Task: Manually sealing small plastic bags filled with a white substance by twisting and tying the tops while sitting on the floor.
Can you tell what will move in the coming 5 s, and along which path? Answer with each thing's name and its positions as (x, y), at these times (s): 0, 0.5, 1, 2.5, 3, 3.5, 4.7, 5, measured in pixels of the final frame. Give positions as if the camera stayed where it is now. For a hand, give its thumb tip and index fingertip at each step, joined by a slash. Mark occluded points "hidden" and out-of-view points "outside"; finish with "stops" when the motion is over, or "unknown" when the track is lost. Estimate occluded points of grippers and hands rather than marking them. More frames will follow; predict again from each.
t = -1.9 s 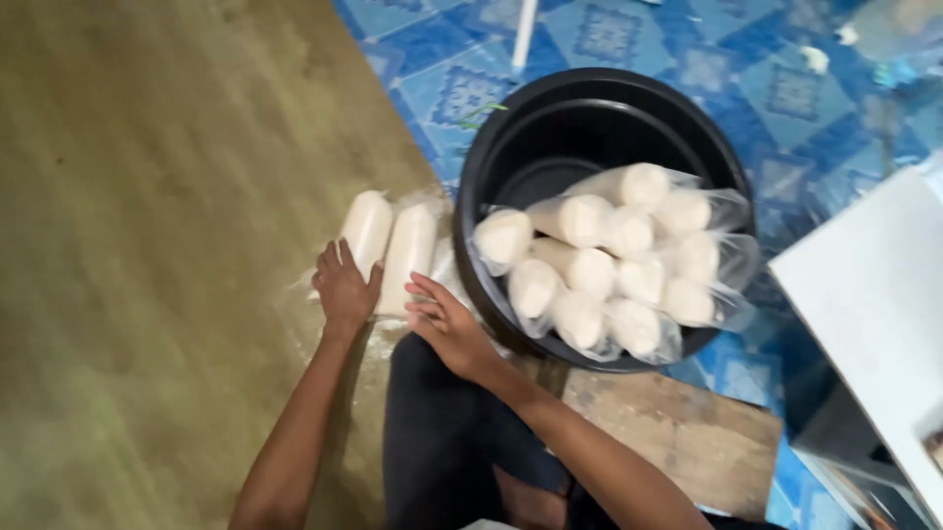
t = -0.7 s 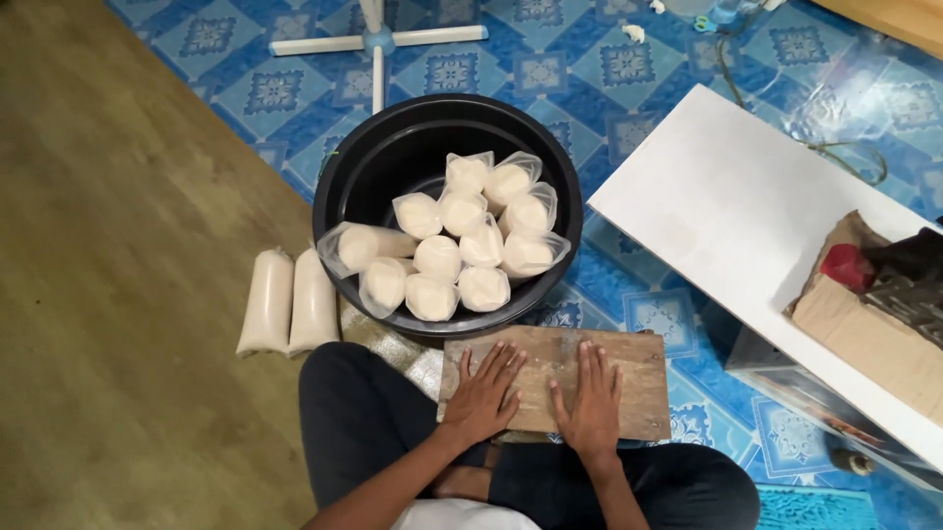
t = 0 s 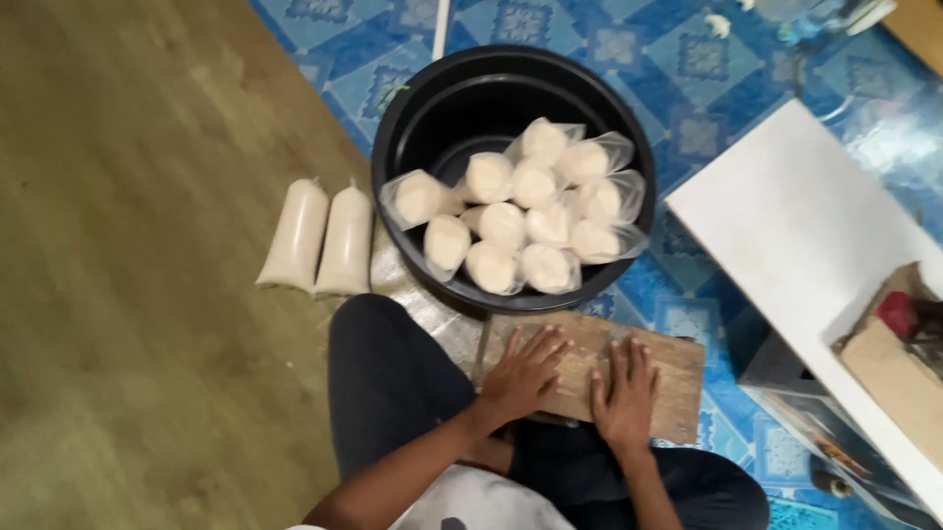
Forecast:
clear plastic bag filled with white substance: (421, 197) (421, 197) (410, 201) (645, 332) (689, 409) (671, 389) (648, 374) (651, 378)
left hand: (556, 378)/(571, 340) (464, 322)/(464, 324) (389, 220)/(370, 221) (593, 295)/(547, 332) (664, 407)/(635, 409) (651, 386)/(621, 396) (565, 368)/(569, 349) (557, 362)/(555, 361)
right hand: (594, 376)/(616, 344) (514, 288)/(512, 257) (416, 207)/(436, 202) (750, 293)/(746, 309) (737, 384)/(734, 400) (620, 445)/(754, 335) (725, 393)/(709, 389) (735, 404)/(720, 397)

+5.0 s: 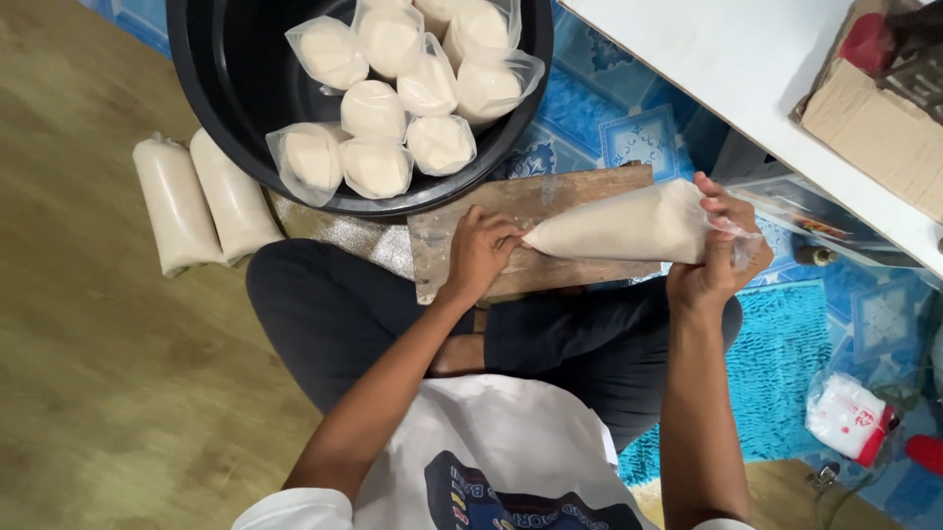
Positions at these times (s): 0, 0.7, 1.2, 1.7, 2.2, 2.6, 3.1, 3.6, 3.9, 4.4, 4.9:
left hand: (528, 240)/(525, 239) (538, 245)/(536, 222) (632, 264)/(649, 228) (639, 228)/(642, 222) (620, 219)/(621, 227) (608, 205)/(616, 212) (615, 217)/(617, 224) (626, 218)/(618, 202) (621, 207)/(612, 191) (614, 206)/(612, 193) (642, 284)/(680, 172)
right hand: (728, 227)/(709, 223) (689, 227)/(675, 224) (694, 293)/(680, 204) (702, 235)/(657, 204) (667, 234)/(676, 231) (677, 214)/(679, 212) (680, 224)/(682, 221) (675, 210)/(679, 213) (672, 206)/(673, 208) (668, 209)/(670, 211) (670, 227)/(676, 221)

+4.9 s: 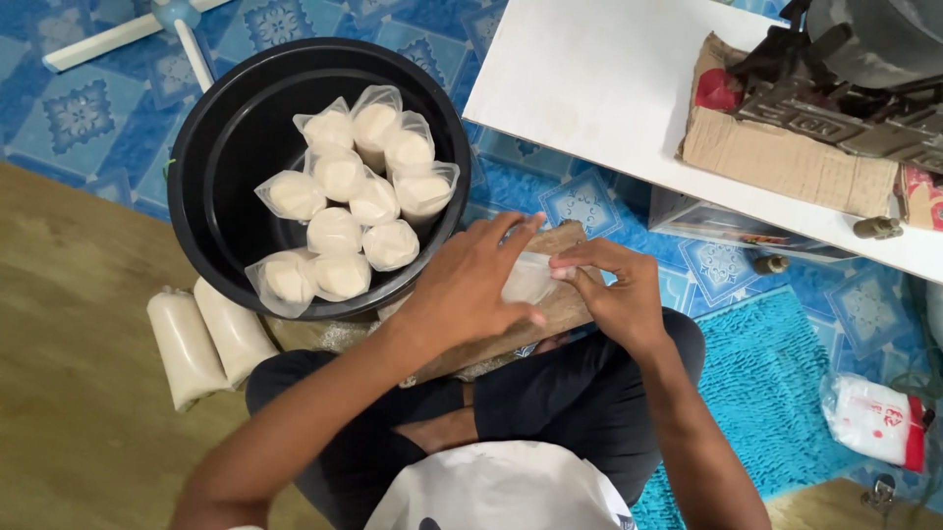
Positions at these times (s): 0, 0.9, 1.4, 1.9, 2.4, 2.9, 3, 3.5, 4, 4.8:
clear plastic bag filled with white substance: (528, 281) (512, 284) (522, 289) (519, 297) (517, 296) (523, 284) (522, 287) (516, 286) (522, 259) (519, 278)
left hand: (539, 320)/(537, 226) (527, 335)/(515, 230) (557, 328)/(534, 254) (550, 308)/(540, 278) (546, 297)/(539, 280) (550, 303)/(531, 264) (547, 326)/(533, 246) (544, 303)/(527, 256) (581, 331)/(496, 255) (540, 316)/(525, 246)
right hand: (554, 269)/(557, 264) (577, 278)/(567, 283) (570, 308)/(572, 274) (564, 273)/(574, 295) (570, 260)/(584, 288) (564, 264)/(587, 277) (566, 273)/(593, 277) (548, 294)/(552, 269) (539, 259)/(552, 280) (576, 275)/(581, 251)

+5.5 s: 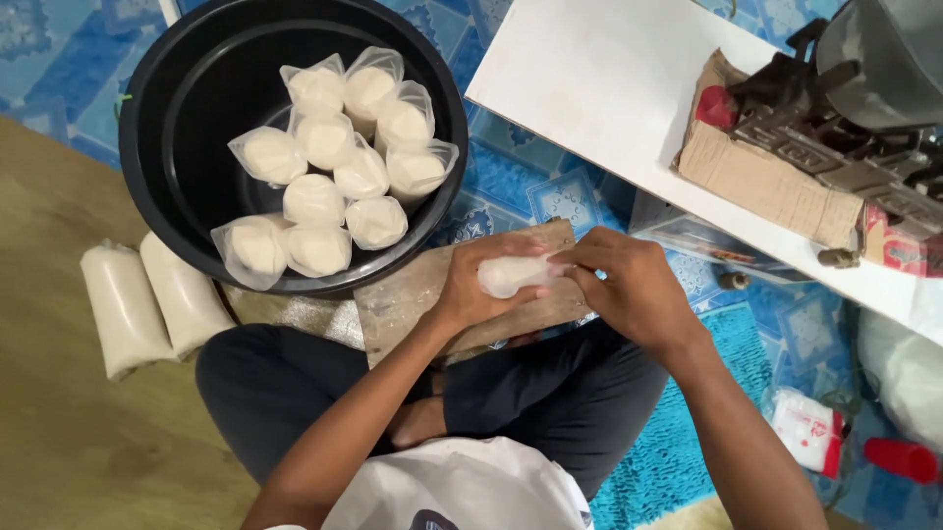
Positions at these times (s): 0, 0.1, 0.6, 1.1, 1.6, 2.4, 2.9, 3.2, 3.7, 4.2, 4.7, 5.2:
clear plastic bag filled with white substance: (514, 275) (508, 274) (516, 285) (537, 287) (538, 296) (545, 296) (550, 282) (561, 276) (556, 281) (542, 281) (543, 277) (517, 278)
left hand: (549, 292)/(542, 254) (547, 296)/(537, 253) (546, 305)/(530, 268) (566, 302)/(558, 262) (573, 326)/(573, 258) (574, 307)/(569, 280) (579, 311)/(572, 256) (554, 276)/(562, 269) (556, 275)/(564, 266) (540, 277)/(539, 270) (568, 306)/(564, 253) (551, 307)/(542, 263)
right hand: (569, 270)/(554, 263) (560, 269)/(546, 263) (564, 272)/(565, 271) (594, 329)/(569, 264) (602, 291)/(582, 308) (614, 275)/(617, 309) (601, 265)/(607, 281) (599, 293)/(604, 253) (598, 267)/(588, 270) (582, 277)/(574, 276) (583, 307)/(583, 237) (563, 290)/(566, 267)

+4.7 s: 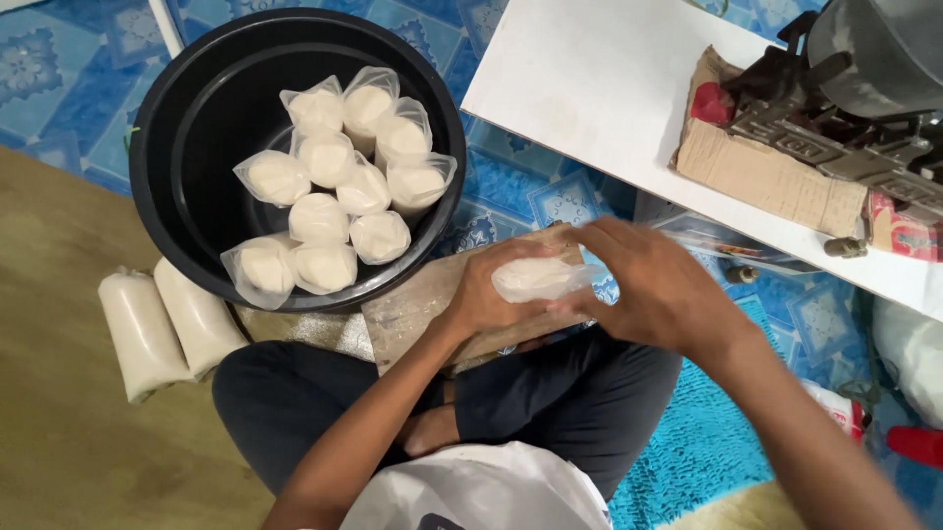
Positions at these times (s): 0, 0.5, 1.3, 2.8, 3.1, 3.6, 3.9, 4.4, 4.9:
clear plastic bag filled with white substance: (533, 278) (510, 281) (511, 278) (532, 280) (526, 283) (525, 282) (524, 283) (527, 276) (504, 284)
left hand: (560, 306)/(552, 253) (544, 308)/(533, 264) (543, 288)/(532, 271) (558, 304)/(557, 255) (552, 298)/(545, 264) (556, 302)/(540, 280) (554, 296)/(541, 282) (550, 295)/(538, 246) (533, 293)/(530, 275)
right hand: (573, 306)/(568, 237) (557, 289)/(559, 267) (570, 255)/(577, 269) (590, 262)/(595, 276) (563, 326)/(571, 275) (587, 273)/(589, 292) (594, 265)/(599, 297) (565, 306)/(581, 244) (546, 297)/(549, 287)

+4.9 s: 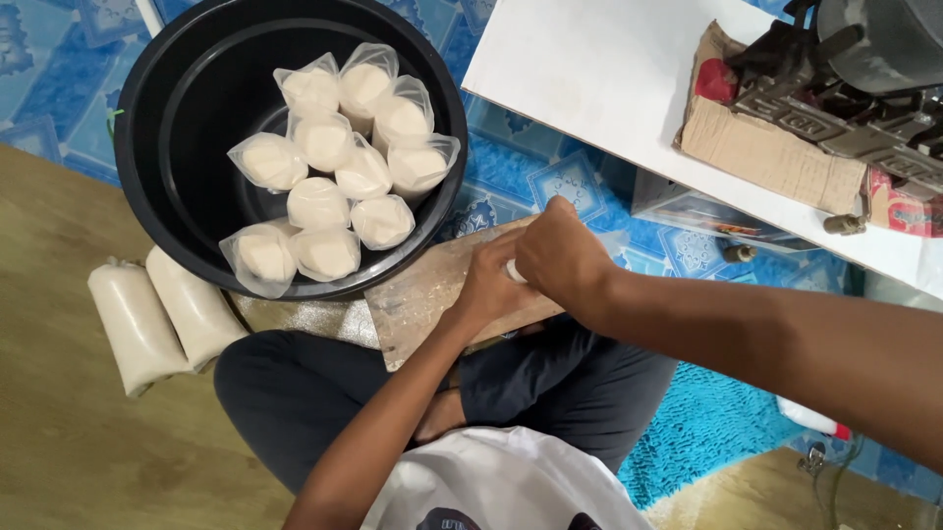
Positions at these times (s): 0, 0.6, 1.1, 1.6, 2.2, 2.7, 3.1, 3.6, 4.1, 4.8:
clear plastic bag filled with white substance: (519, 271) (521, 272) (553, 265) (558, 268) (565, 270) (578, 268) (556, 264) (534, 278) (534, 280) (538, 274)
left hand: (551, 279)/(548, 261) (558, 276)/(536, 273) (566, 283)/(569, 239) (556, 257)/(555, 248) (556, 252)/(558, 253) (568, 302)/(544, 219) (504, 275)/(498, 254) (511, 268)/(505, 247) (529, 270)/(510, 261) (511, 259)/(496, 269)
right hand: (560, 283)/(564, 272) (579, 256)/(574, 274) (611, 273)/(606, 172) (578, 258)/(584, 251) (606, 243)/(590, 253) (600, 238)/(593, 238) (601, 241)/(592, 245) (550, 285)/(558, 236) (569, 276)/(571, 254) (564, 257)/(584, 262)

